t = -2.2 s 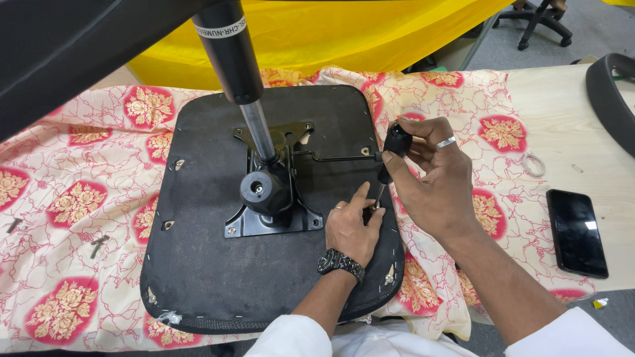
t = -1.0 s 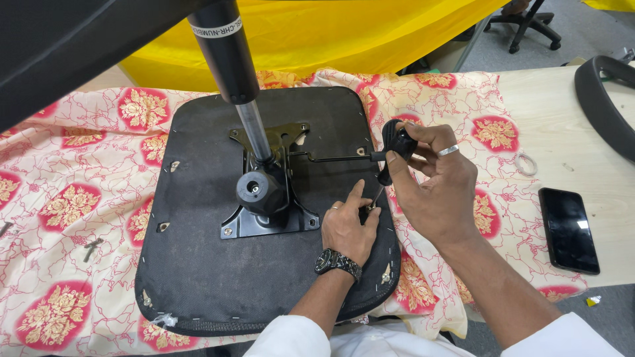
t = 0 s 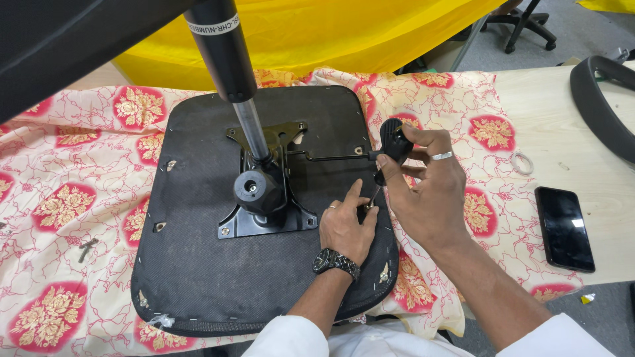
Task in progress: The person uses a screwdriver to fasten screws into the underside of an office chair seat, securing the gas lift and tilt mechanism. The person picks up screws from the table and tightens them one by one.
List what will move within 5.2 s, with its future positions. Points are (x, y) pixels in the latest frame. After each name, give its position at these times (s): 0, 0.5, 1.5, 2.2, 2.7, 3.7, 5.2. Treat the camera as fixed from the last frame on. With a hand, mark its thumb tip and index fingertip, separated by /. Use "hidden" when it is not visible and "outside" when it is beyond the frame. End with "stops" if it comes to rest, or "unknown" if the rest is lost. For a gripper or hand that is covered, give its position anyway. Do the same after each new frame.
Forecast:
black-handled screwdriver: (389, 164) (386, 164) (387, 157) (384, 160) (381, 162) (394, 155) (398, 154)
right hand: (383, 158)/(406, 136) (374, 153)/(401, 136) (379, 145)/(402, 125) (374, 152)/(396, 126) (372, 156)/(395, 133) (388, 155)/(405, 126) (386, 156)/(405, 131)

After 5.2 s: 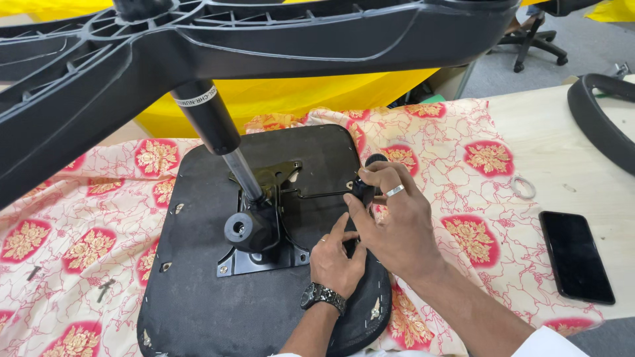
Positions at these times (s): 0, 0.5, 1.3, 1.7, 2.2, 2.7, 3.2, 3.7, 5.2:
right hand: (351, 198)/(365, 176) (358, 197)/(367, 169) (349, 195)/(354, 166) (353, 199)/(359, 169) (352, 201)/(361, 175) (348, 202)/(359, 176) (353, 193)/(362, 166) stops

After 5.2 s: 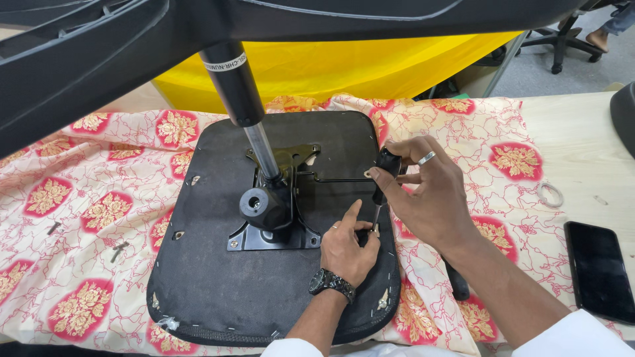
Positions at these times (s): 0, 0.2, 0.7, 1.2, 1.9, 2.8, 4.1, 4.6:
black-handled screwdriver: (384, 178) (384, 177) (385, 177) (382, 179) (385, 183) (385, 181) (383, 188) (368, 184)
metal screw: (375, 229) (375, 228) (375, 230) (375, 229) (376, 230) (376, 230) (374, 235) (276, 255)
left hand: (374, 234)/(358, 201) (374, 234)/(358, 201) (373, 237)/(357, 203) (372, 236)/(357, 201) (372, 237)/(357, 201) (371, 236)/(356, 201) (373, 242)/(359, 205) (285, 252)/(283, 243)
right hand: (375, 173)/(389, 151) (372, 175)/(390, 153) (378, 171)/(391, 146) (373, 180)/(386, 155) (378, 184)/(394, 161) (382, 181)/(394, 155) (369, 186)/(391, 169) (356, 180)/(378, 135)

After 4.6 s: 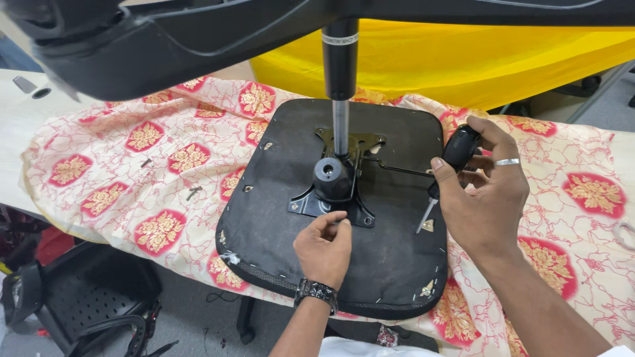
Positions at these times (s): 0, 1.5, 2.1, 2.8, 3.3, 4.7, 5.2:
black-handled screwdriver: (449, 167) (277, 252) (277, 249) (269, 253) (269, 264) (374, 278) (430, 274)
metal screw: (195, 189) hidden hidden hidden hidden (331, 240) (386, 238)
left hand: (344, 221)/(343, 214) (203, 193)/(204, 186) (204, 180)/(201, 178) (206, 171)/(206, 169) (222, 194)/(224, 192) (332, 242)/(330, 195) (382, 241)/(375, 192)
right hand: (436, 162)/(471, 122) (256, 226)/(263, 232) (257, 223)/(264, 233) (250, 224)/(256, 231) (247, 236)/(256, 243) (341, 249)/(358, 228) (393, 246)/(403, 226)

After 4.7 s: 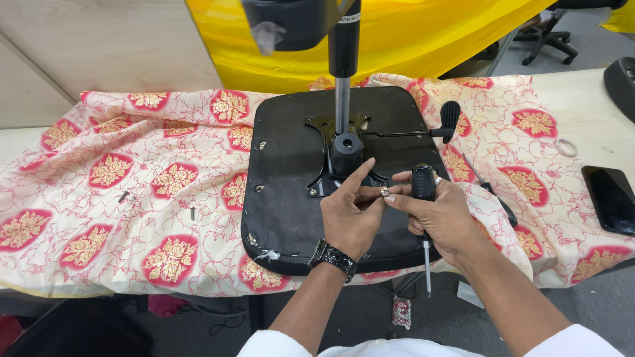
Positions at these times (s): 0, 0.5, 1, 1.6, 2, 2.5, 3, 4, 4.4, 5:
black-handled screwdriver: (425, 216) (464, 202) (473, 200) (409, 209) (410, 186) (476, 117) (448, 86) (449, 95) (452, 97) (447, 84)
metal screw: (385, 192) (423, 181) (434, 179) (372, 190) (385, 184) (408, 159) (403, 169) stops
left hand: (381, 197)/(371, 157) (421, 187)/(405, 147) (430, 186)/(418, 148) (375, 196)/(372, 187) (384, 184)/(384, 180) (409, 159)/(405, 155) (407, 169)/(401, 167) stops
right hand: (392, 200)/(397, 182) (432, 187)/(431, 173) (443, 184)/(441, 170) (393, 186)/(404, 161) (407, 168)/(422, 157) (472, 95)/(474, 104) (434, 79)/(459, 67) (435, 87)/(460, 74) (438, 89)/(463, 83) (434, 76)/(460, 61)

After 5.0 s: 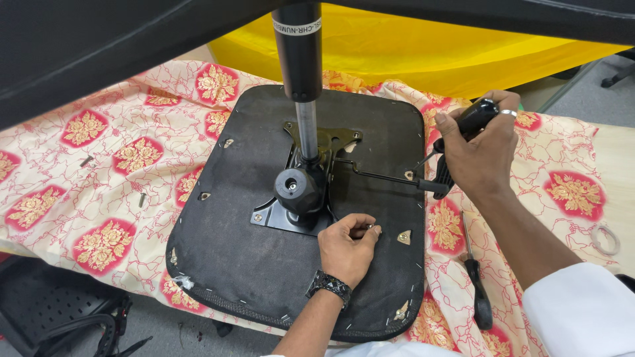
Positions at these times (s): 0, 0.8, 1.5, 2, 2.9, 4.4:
black-handled screwdriver: (456, 132) (454, 130) (523, 123) (530, 123) (510, 121) (450, 109)
metal screw: (372, 226) (373, 226) (413, 158) (415, 164) (412, 171) (414, 171)
left hand: (376, 228)/(374, 221) (376, 228)/(374, 222) (411, 157)/(417, 150) (408, 166)/(415, 159) (409, 176)/(416, 166) (410, 178)/(417, 169)
right hand: (441, 117)/(483, 104) (438, 115)/(477, 104) (519, 94)/(561, 93) (528, 94)/(566, 93) (500, 93)/(540, 91) (440, 109)/(458, 54)

